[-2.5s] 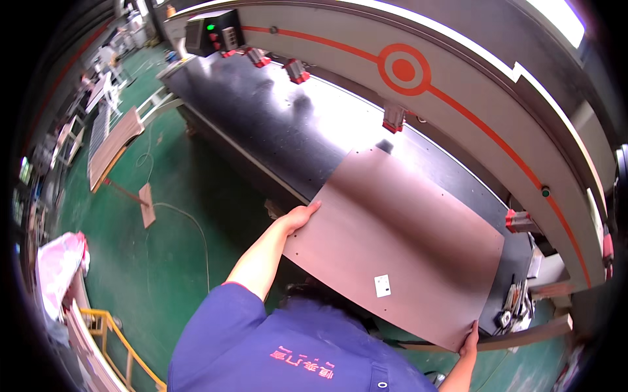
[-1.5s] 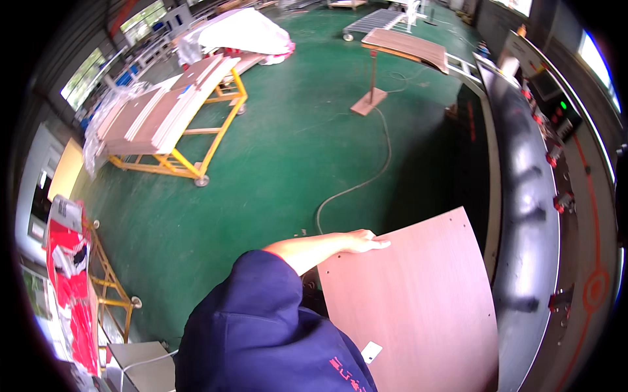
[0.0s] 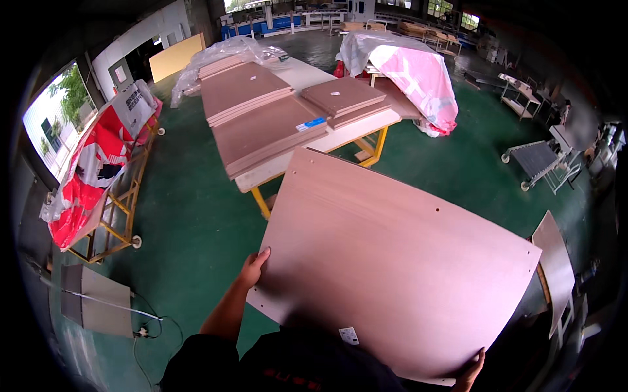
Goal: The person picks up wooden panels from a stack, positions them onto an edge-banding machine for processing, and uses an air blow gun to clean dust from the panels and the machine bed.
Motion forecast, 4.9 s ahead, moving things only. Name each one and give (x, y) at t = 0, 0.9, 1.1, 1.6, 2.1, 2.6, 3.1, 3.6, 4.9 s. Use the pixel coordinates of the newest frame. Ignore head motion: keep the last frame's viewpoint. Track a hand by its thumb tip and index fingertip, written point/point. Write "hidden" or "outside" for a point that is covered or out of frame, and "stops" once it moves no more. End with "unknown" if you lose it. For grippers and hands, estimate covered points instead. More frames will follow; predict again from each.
brown wooden panel with white label: (392, 269) (427, 177) (425, 166) (412, 157) (409, 155) (409, 154) (408, 153) (405, 156) (377, 136)
left hand: (266, 249)/(271, 250) (367, 147)/(363, 159) (371, 139)/(365, 150) (368, 127)/(360, 141) (367, 124)/(358, 137) (368, 126)/(357, 135) (369, 139)/(359, 134) (379, 168)/(373, 183) (363, 165)/(361, 176)
right hand: (484, 350)/(473, 343) (496, 242)/(486, 247) (494, 225)/(491, 229) (484, 210)/(481, 214) (480, 213)/(476, 216) (469, 204)/(465, 208) (469, 209)/(465, 215) (459, 197)/(453, 202) (420, 174)/(411, 181)

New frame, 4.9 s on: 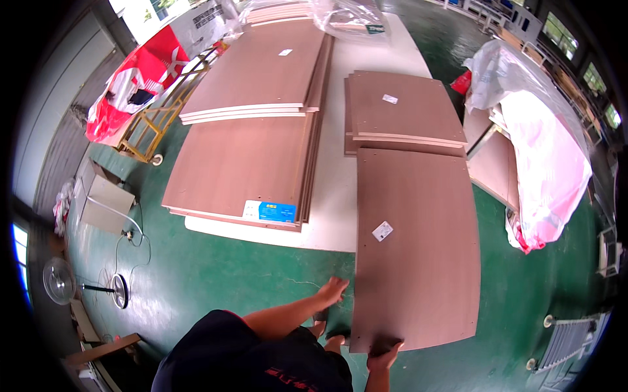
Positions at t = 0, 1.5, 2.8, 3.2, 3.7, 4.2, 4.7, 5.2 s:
brown wooden panel with white label: (420, 240) (423, 166) (417, 156) (412, 165) (419, 162) (407, 162) stops
left hand: (349, 281)/(342, 285) (365, 268)/(369, 275) (348, 269)/(348, 272) (369, 225)/(354, 229) (379, 223)/(354, 226) (367, 220)/(345, 227) (372, 225)/(350, 226) (375, 220)/(355, 227)
right hand: (404, 343)/(391, 335) (418, 256)/(401, 253) (473, 239)/(471, 243) (470, 209)/(470, 212) (467, 207)/(467, 207) (459, 210)/(460, 210) (464, 219)/(465, 216) (469, 230)/(469, 225)

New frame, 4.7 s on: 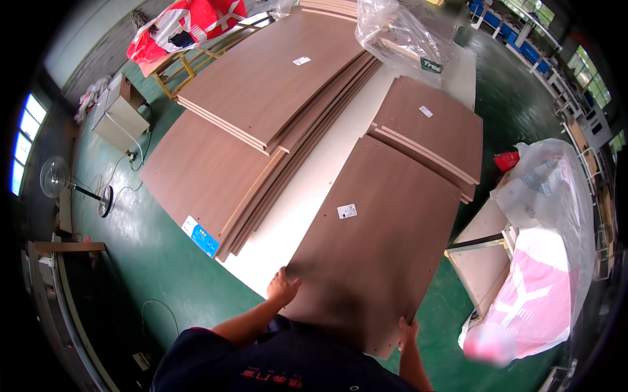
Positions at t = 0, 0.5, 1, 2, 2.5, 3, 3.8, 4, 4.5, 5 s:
left hand: (299, 280)/(283, 269) (302, 280)/(286, 272) (301, 266)/(287, 263) (279, 296)/(280, 299) (277, 294)/(280, 297) (276, 288)/(274, 291) (286, 275)/(271, 271) (288, 276)/(273, 271) (272, 290)/(270, 286) (218, 316)/(220, 317)
right hand: (400, 317)/(406, 313) (402, 328)/(407, 322) (401, 320)/(405, 317) (397, 337)/(393, 338) (397, 336)/(392, 338) (391, 333)/(390, 335) (386, 333)/(386, 335) (386, 332)/(387, 334) (396, 323)/(405, 322) (322, 260)/(328, 256)

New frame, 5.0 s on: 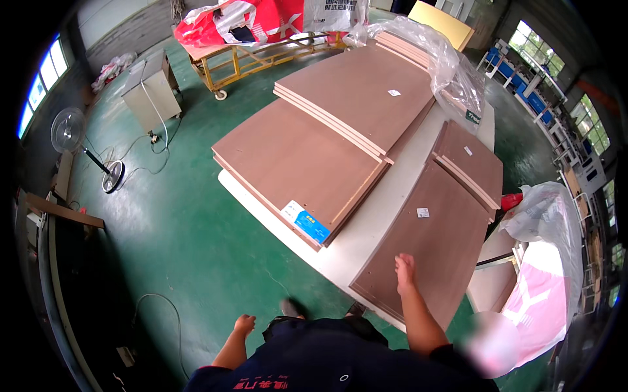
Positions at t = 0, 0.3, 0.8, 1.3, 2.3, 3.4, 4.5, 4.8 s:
brown wooden panel with white label: (363, 93) (363, 93) (360, 89) (361, 89) (343, 124) (347, 137) (354, 165) (387, 198)
left hand: (255, 317)/(254, 320) (239, 320)/(240, 320) (226, 298)/(226, 299) (215, 183)/(220, 186) (289, 101)/(285, 116) (306, 101)/(302, 113) (285, 113)/(286, 124) (316, 114)/(318, 120)
right hand: (397, 257)/(400, 255) (388, 193)/(388, 195) (382, 153)/(379, 163) (389, 158)/(388, 162) (348, 251)/(350, 246) (412, 199)/(404, 204) (390, 258)/(384, 259) (379, 314)/(380, 313)

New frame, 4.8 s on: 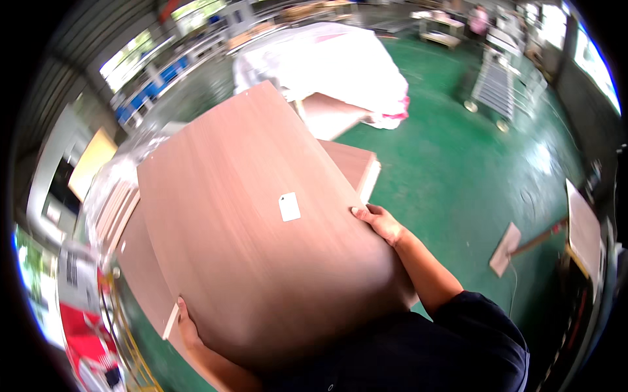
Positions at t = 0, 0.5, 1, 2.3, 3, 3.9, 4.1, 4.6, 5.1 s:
brown wooden panel with white label: (250, 225) (467, 229) (555, 270) (573, 246) (576, 244) (580, 249) (581, 260) (582, 276) (586, 275)
left hand: (178, 297)/(184, 298) (341, 206)/(341, 208) (517, 218)/(500, 220) (555, 217)/(543, 224) (559, 221)/(545, 229) (557, 234)/(551, 225) (559, 247)/(553, 237) (564, 259)/(561, 250) (572, 252)/(565, 240)
right hand: (356, 210)/(358, 211) (518, 297)/(507, 291) (556, 340)/(550, 338) (582, 290)/(577, 294) (579, 306)/(574, 307) (579, 309)/(576, 315) (576, 324)/(573, 330) (568, 346)/(561, 355) (573, 348)/(567, 354)

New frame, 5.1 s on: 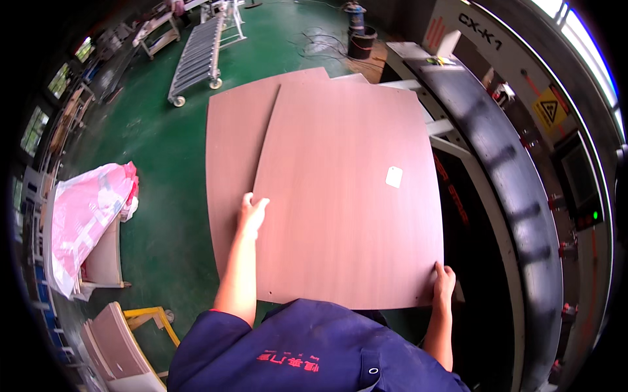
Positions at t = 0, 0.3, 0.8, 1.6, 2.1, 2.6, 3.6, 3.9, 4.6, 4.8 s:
brown wooden panel with white label: (345, 181) (348, 189) (378, 188) (470, 221) (481, 198) (471, 164) (461, 145) (468, 138) stops
left hand: (267, 200)/(251, 193) (264, 185)/(251, 186) (292, 172)/(283, 175) (414, 172)/(401, 169) (432, 151)/(417, 140) (428, 125)/(417, 111) (415, 170)/(402, 163) (422, 156)/(414, 153) (431, 146)/(426, 145) (430, 147)/(426, 145)
right hand: (439, 263)/(436, 274) (445, 264)/(440, 271) (452, 292)/(445, 296) (479, 321)/(468, 324) (484, 289)/(480, 291) (466, 241)/(469, 250) (448, 215)/(442, 224) (455, 204)/(453, 208) (456, 199)/(457, 203) (456, 200)/(456, 201)

